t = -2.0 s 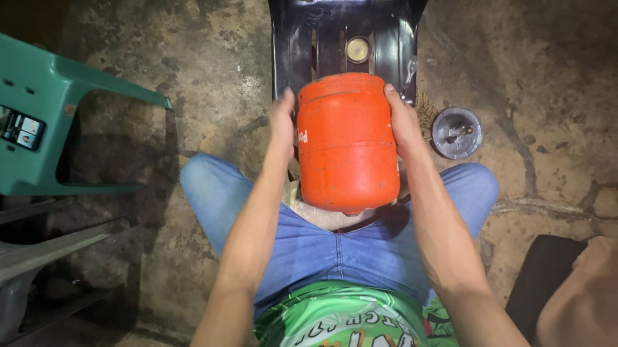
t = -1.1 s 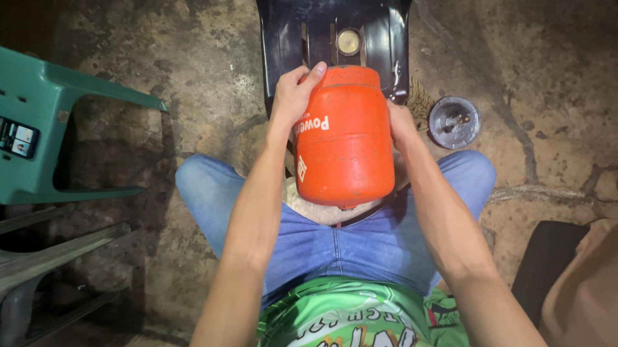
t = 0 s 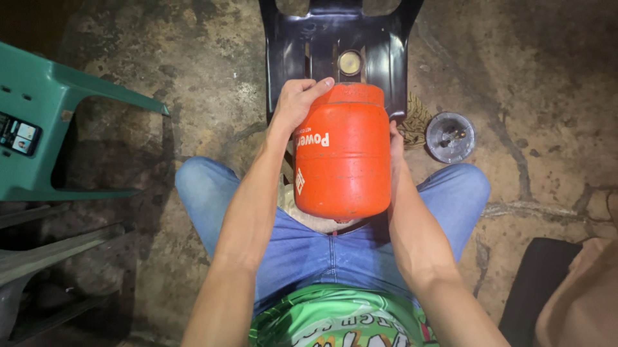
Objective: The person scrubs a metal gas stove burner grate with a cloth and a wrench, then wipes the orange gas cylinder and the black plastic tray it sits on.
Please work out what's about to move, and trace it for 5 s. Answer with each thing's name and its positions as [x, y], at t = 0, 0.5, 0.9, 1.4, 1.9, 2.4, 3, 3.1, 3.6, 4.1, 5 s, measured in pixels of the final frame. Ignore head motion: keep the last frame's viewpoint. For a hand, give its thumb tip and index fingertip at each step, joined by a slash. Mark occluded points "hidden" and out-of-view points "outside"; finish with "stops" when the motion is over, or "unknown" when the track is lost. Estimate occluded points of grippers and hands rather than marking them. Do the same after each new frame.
orange gas cylinder: [343, 152] [345, 153] [344, 154] [346, 153] [346, 159] [348, 160] [355, 159] stops
small toothbrush-style cleaning brush: [423, 112] [422, 109] [374, 97] [357, 117] [344, 116] [369, 110] [380, 105] [403, 103] [405, 104] [394, 105] [371, 105]
right hand: [394, 119]/[371, 112] [421, 108]/[412, 124] [386, 93]/[385, 106] [368, 95]/[386, 100] [362, 101]/[387, 106] [382, 103]/[398, 117] [388, 99]/[409, 104] [407, 97]/[425, 106] [411, 99]/[429, 111] [399, 101]/[417, 108] [380, 101]/[400, 109]

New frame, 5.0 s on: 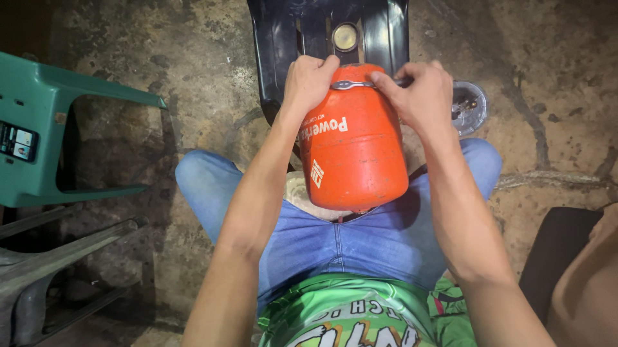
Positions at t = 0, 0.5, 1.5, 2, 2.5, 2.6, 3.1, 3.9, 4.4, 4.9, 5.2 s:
small toothbrush-style cleaning brush: [363, 85] [428, 79] [388, 84] [402, 76] [405, 82] [392, 85] [379, 84] [386, 88] [393, 90] [376, 85] [395, 84]
left hand: [333, 57]/[321, 82] [326, 59]/[315, 83] [317, 60]/[307, 81] [317, 59]/[308, 83] [317, 60]/[306, 83] [317, 61]/[308, 82] [319, 60]/[308, 82] [323, 61]/[312, 84] stops
right hand: [378, 77]/[401, 84] [438, 72]/[446, 90] [403, 73]/[413, 82] [415, 68]/[425, 80] [422, 73]/[424, 84] [412, 75]/[413, 83] [403, 75]/[405, 81] [409, 78]/[410, 85] [409, 82]/[406, 90] [398, 71]/[405, 83] [411, 70]/[414, 77]

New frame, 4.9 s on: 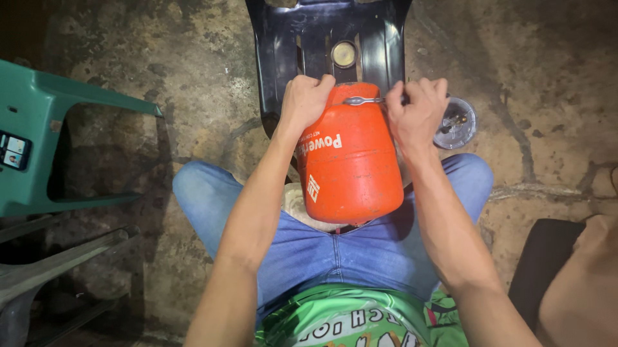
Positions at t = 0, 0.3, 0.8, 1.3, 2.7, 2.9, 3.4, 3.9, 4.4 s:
small toothbrush-style cleaning brush: [377, 100] [394, 100] [400, 82] [353, 81] hidden hidden hidden hidden hidden
left hand: [328, 75]/[317, 98] [327, 76]/[318, 97] [327, 76]/[316, 98] [327, 74]/[318, 93] [329, 45]/outside [329, 43]/outside [329, 42]/outside stops
right hand: [398, 88]/[404, 99] [410, 87]/[413, 93] [414, 75]/[416, 89] [379, 88]/[381, 80] [352, 42]/[368, 1] [356, 42]/[370, 1] [361, 41]/[370, 4] stops

